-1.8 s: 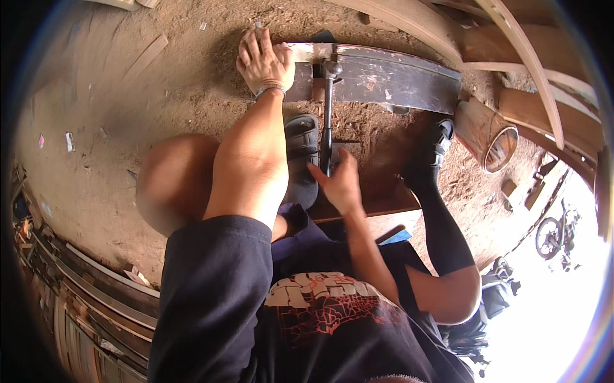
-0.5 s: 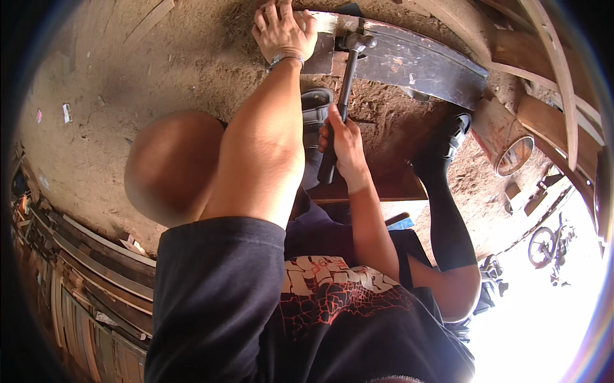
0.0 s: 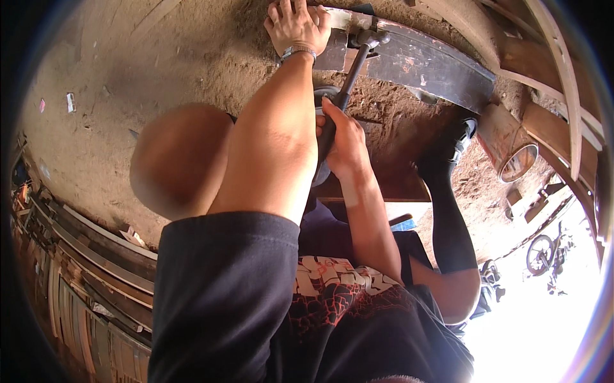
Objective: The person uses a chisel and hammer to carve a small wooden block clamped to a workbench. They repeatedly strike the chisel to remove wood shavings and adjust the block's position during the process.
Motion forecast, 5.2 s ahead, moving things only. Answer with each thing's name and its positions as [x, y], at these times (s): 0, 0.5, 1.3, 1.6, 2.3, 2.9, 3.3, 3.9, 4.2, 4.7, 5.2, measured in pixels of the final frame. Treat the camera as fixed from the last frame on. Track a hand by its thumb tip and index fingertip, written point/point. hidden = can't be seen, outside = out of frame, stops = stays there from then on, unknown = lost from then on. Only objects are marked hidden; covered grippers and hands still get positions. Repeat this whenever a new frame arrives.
ball-peen hammer with black handle: [344, 94] [359, 95] [363, 98] [363, 100] [371, 97] [369, 100] [366, 101] stops
right hand: [324, 103]/[320, 118] [339, 105]/[344, 124] [347, 109]/[343, 129] [344, 111]/[348, 129] [356, 105]/[365, 116] [352, 108]/[356, 127] [352, 109]/[358, 128] [343, 103]/[349, 122] [345, 108]/[352, 125] [342, 103]/[349, 120] [350, 101]/[355, 113]

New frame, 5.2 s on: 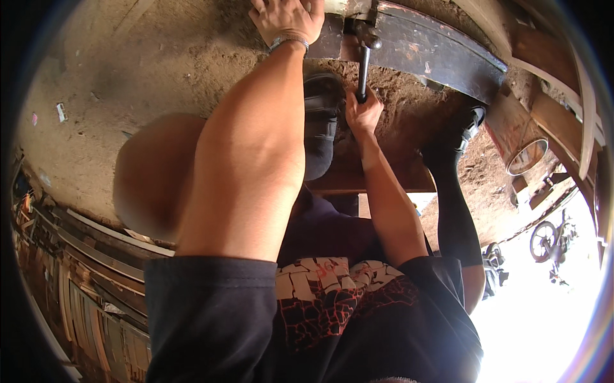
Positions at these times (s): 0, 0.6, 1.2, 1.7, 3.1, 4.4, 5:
ball-peen hammer with black handle: [363, 82] [354, 87] [354, 84] [367, 85] [422, 67] [391, 94] [385, 97]
right hand: [349, 85]/[356, 97] [333, 92]/[339, 106] [334, 94]/[334, 105] [347, 101]/[349, 114] [430, 75]/[447, 70] [385, 97]/[371, 118] [375, 103]/[361, 125]

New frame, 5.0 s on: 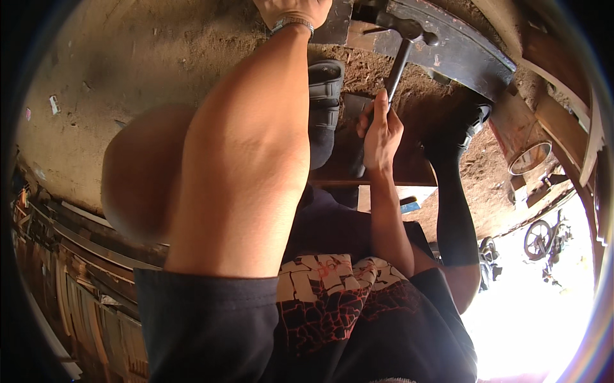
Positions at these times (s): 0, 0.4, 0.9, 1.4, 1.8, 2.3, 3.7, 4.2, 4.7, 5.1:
ball-peen hammer with black handle: [391, 88] [366, 83] [358, 75] [360, 71] [370, 76] [374, 73] [365, 90] [370, 91] [371, 82] [360, 84]
right hand: [381, 93]/[364, 115] [357, 82]/[349, 94] [347, 71]/[345, 88] [348, 79]/[355, 81] [367, 76]/[356, 93] [371, 76]/[358, 94] [385, 64]/[355, 94] [379, 76]/[353, 111] [378, 66]/[353, 96] [367, 66]/[341, 93]

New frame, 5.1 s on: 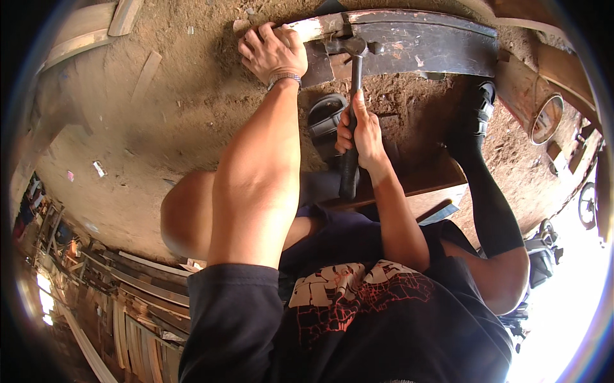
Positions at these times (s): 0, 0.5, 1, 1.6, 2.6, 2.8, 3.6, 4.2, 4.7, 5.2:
ball-peen hammer with black handle: [355, 109] [349, 112] [350, 114] [350, 106] [343, 113] [335, 102] [351, 112] stops
left hand: [286, 28]/[268, 25] [286, 27]/[268, 26] [286, 26]/[267, 25] [287, 27]/[268, 26] [286, 27]/[269, 25] [273, 28]/[255, 26] [278, 20]/[257, 19] [281, 24]/[263, 24] [295, 20]/[275, 18] [291, 16]/[269, 9]
right hand: [361, 90]/[347, 121] [355, 84]/[340, 116] [361, 81]/[345, 113] [352, 88]/[338, 114] [346, 83]/[332, 107] [322, 92]/[319, 110] [416, 226]/[416, 209] [394, 166]/[399, 156] [415, 176]/[420, 165] [431, 189]/[436, 179]

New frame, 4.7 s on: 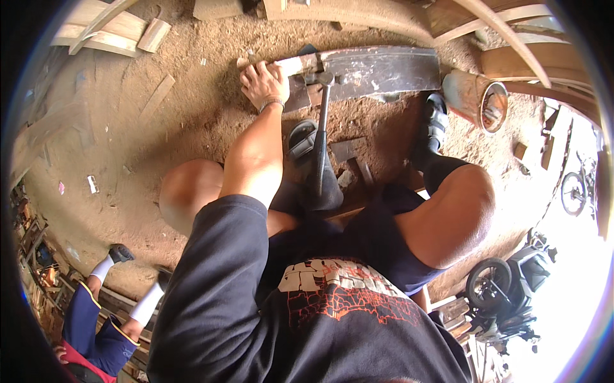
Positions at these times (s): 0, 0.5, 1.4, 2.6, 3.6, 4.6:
ball-peen hammer with black handle: [322, 129] [322, 129] [322, 129] [322, 129] [333, 119] [336, 119]
left hand: [282, 64]/[267, 63] [279, 61]/[263, 55] [211, 27]/[250, 3] [252, 241]/[250, 227] [280, 96]/[264, 74] [288, 77]/[270, 52]
right hand: [387, 186]/[390, 178] [404, 199]/[407, 191] [410, 206]/[411, 197] [451, 244]/[466, 237] [331, 124]/[346, 122] [334, 109]/[326, 124]

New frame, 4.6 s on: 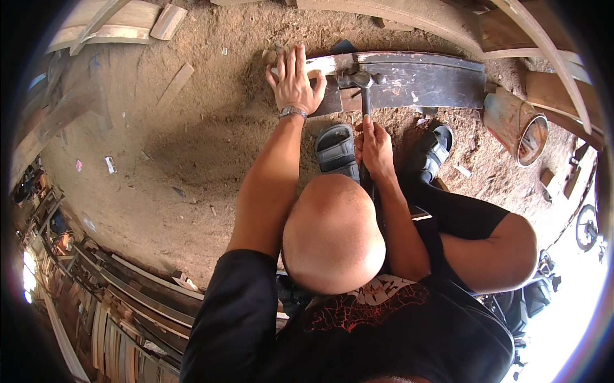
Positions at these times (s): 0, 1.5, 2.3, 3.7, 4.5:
ball-peen hammer with black handle: [367, 126] [361, 136] [374, 134] [363, 117] [381, 132]
left hand: [320, 74]/[301, 45] [319, 70]/[303, 45] [307, 66]/[296, 44] stops
right hand: [367, 118]/[357, 132] [366, 111]/[354, 133] [377, 143]/[383, 133] [364, 121]/[370, 114] [382, 121]/[378, 143]

